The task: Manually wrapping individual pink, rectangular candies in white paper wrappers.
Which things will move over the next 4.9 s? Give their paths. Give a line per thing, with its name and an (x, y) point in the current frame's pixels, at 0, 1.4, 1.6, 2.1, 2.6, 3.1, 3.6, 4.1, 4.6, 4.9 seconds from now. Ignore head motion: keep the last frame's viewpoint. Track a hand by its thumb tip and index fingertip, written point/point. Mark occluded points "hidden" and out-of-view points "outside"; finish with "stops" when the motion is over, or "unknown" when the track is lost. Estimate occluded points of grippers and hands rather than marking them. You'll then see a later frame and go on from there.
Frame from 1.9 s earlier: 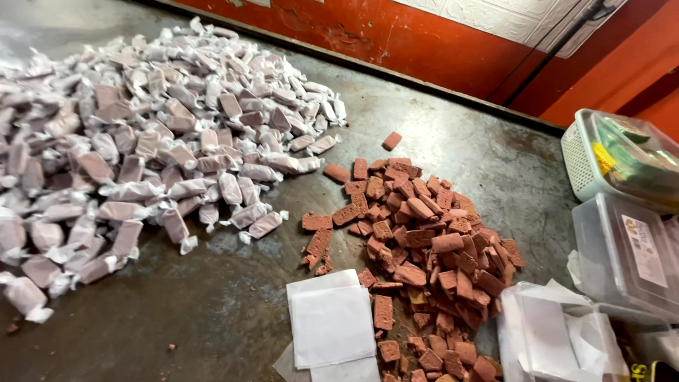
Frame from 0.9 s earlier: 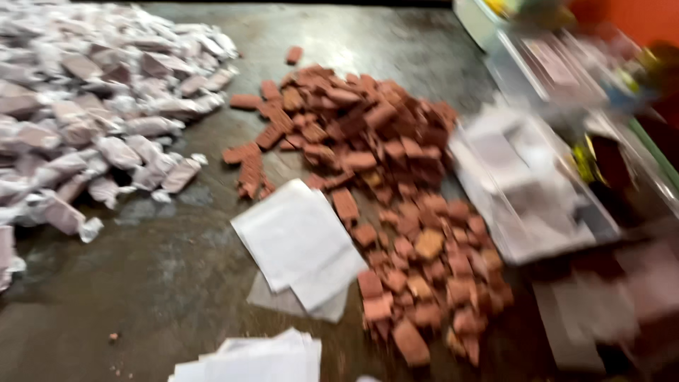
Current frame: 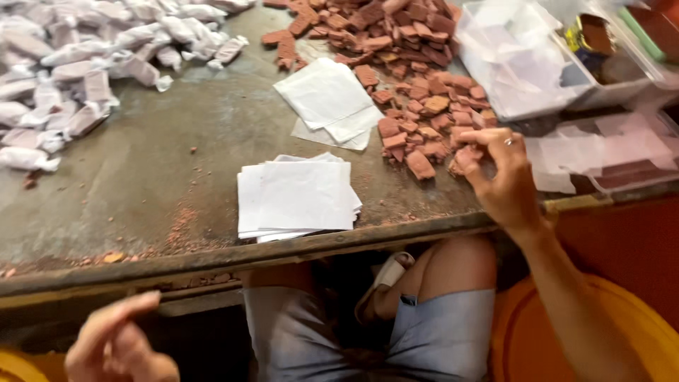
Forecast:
thin stack of white paper wrappers: (329, 102) (302, 116) (300, 112) (300, 109) (299, 107) (309, 107) (310, 104) (288, 106) stops
left hand: (171, 287)/(181, 261) (277, 149)/(304, 131) (290, 146)/(293, 113) (284, 139)/(284, 110) (290, 145)/(296, 120) (304, 144)/(303, 124) (307, 142)/(313, 116) (295, 147)/(287, 134) stops
right hand: (460, 154)/(459, 139) (411, 30)/(428, 13) (374, 68)/(362, 58) (368, 58)/(348, 62) (372, 89)/(346, 93) (350, 88)/(365, 106) (442, 49)/(425, 55) (448, 60)/(426, 64) (417, 85)/(413, 84) (429, 83)/(427, 84)

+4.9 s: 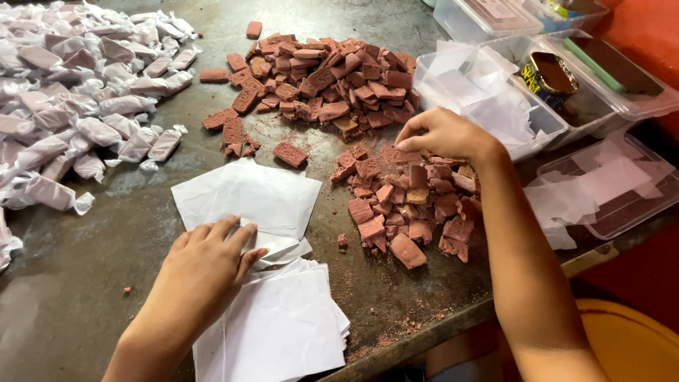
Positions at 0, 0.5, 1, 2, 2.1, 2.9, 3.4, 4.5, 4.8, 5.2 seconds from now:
bunch of broken pink candy pieces: (407, 202) (407, 202) (407, 202) (407, 202) (407, 202) (407, 202) (407, 202) (426, 205) (420, 213) (418, 213)
left hand: (262, 253)/(251, 236) (263, 255)/(252, 236) (267, 254)/(256, 234) (275, 261)/(259, 228) (275, 261)/(260, 227) (275, 263)/(259, 227) (276, 266)/(258, 228) (415, 276)/(392, 172) (420, 287)/(386, 173) (423, 196)/(389, 137)
right hand: (400, 151)/(398, 151) (381, 127)/(372, 124) (375, 139)/(352, 104) (364, 139)/(349, 146) (369, 134)/(353, 146) (388, 110)/(377, 101) (367, 138)/(366, 134) (459, 150)/(445, 123) (432, 157)/(410, 161) (447, 290)/(445, 182)

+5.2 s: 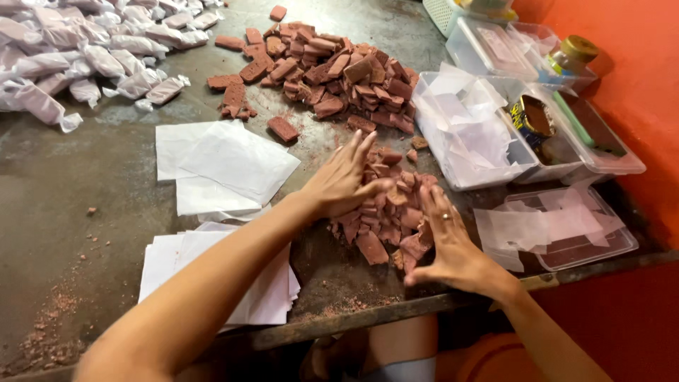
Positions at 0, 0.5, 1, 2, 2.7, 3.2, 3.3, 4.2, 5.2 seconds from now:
bunch of broken pink candy pieces: (388, 207) (388, 189) (389, 163) (404, 156) (319, 136) (352, 144) (352, 144) (307, 142) (314, 137)
left hand: (395, 190)/(378, 133) (390, 140)/(393, 145) (388, 136)/(377, 129) (390, 119)/(382, 111) (274, 117)/(275, 113) (305, 99)/(307, 95) (303, 104)/(305, 100) (282, 113)/(294, 115) (307, 116)/(310, 120)
right hand: (399, 287)/(419, 187) (366, 205)/(387, 154) (391, 116)/(384, 133) (412, 142)/(397, 134) (335, 117)/(314, 100) (391, 122)/(380, 117) (393, 122)/(381, 125) (381, 114)/(376, 128) (385, 168)/(378, 159)

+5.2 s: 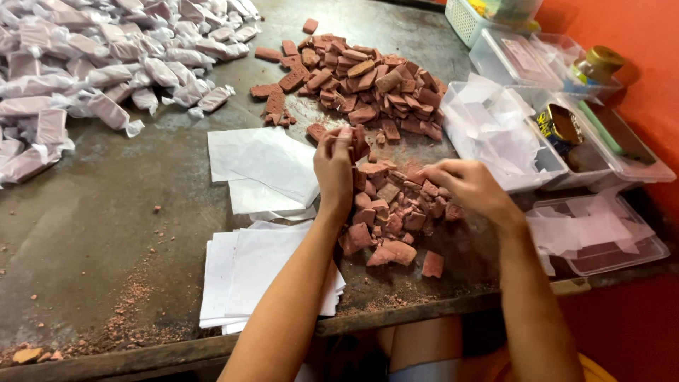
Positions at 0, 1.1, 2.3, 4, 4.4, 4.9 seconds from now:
bunch of broken pink candy pieces: (354, 149) (385, 176) (415, 148) (128, 344) (128, 344) hidden
left hand: (351, 130)/(353, 133) (387, 128)/(407, 139) (399, 108)/(432, 115) outside outside (384, 304)/(370, 216)
right hand: (427, 180)/(418, 171) (372, 165)/(385, 138) (405, 173)/(409, 159) (186, 327)/(164, 322) outside (435, 185)/(446, 156)

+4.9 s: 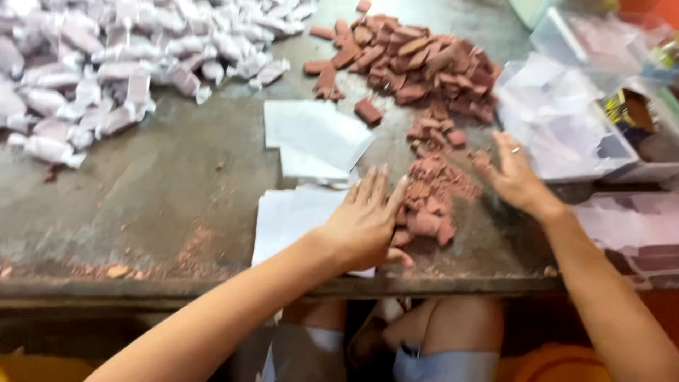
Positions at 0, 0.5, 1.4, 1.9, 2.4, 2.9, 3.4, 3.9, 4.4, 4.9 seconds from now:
handful of broken pink candies: (426, 202) (427, 178) (430, 188) (428, 200) (427, 196) (430, 181) (441, 182) (526, 152) stops
small handful of pink candy fragments: hidden hidden hidden hidden hidden hidden (413, 190) (413, 190) (446, 178) (363, 134)
left hand: (413, 262)/(406, 177) (447, 232)/(435, 163) (435, 237)/(430, 168) (431, 235)/(415, 149) (432, 224)/(414, 143) (420, 116)/(421, 131) (409, 102)/(420, 115) (471, 231)/(478, 157) (461, 177)/(473, 168) (383, 99)/(376, 113)
right hand: (475, 156)/(489, 129) (430, 136)/(425, 122) (415, 141)/(398, 144) (405, 153)/(388, 145) (441, 233)/(429, 161) (417, 204)/(430, 147) (426, 189)/(429, 167) (540, 129)/(522, 132) (551, 127)/(528, 124) (548, 127)/(528, 123)

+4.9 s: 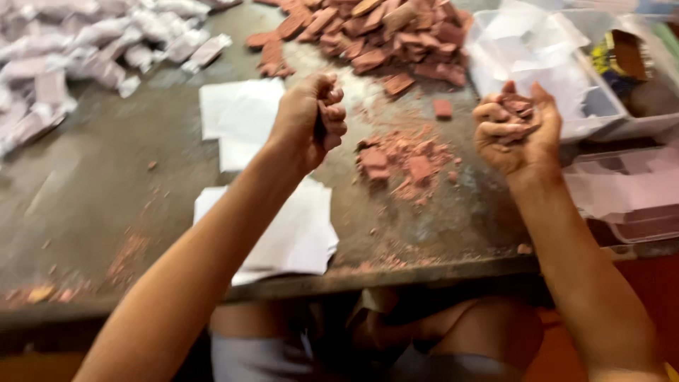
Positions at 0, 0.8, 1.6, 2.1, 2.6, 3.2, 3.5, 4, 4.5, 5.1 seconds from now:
handful of broken pink candies: (516, 115) outside hidden hidden hidden hidden hidden hidden hidden hidden
small handful of pink candy fragments: (323, 115) outside hidden hidden hidden hidden hidden hidden hidden hidden
handful of pink candy chunks: (395, 164) (395, 164) (395, 164) (395, 164) (449, 159) (417, 142) (354, 114) (322, 116) (344, 141) (364, 193)
pink candy crumbs: hidden hidden hidden hidden hidden (432, 186) (432, 186) (382, 164) (400, 145) (480, 110)
left hand: (335, 73)/(329, 91) outside outside (418, 261)/(391, 157) (457, 190)/(464, 116) (444, 140)/(429, 135) (363, 74)/(359, 90) (311, 88)/(327, 92) (329, 115)/(349, 113) (365, 149)/(373, 155)
right hand: (535, 85)/(510, 83) outside (333, 357)/(320, 355) (426, 158)/(437, 121) (497, 106)/(485, 98) (496, 100)/(486, 101) (416, 153)/(442, 133) (371, 150)/(368, 145) (375, 151)/(386, 155) (364, 159)/(361, 158)

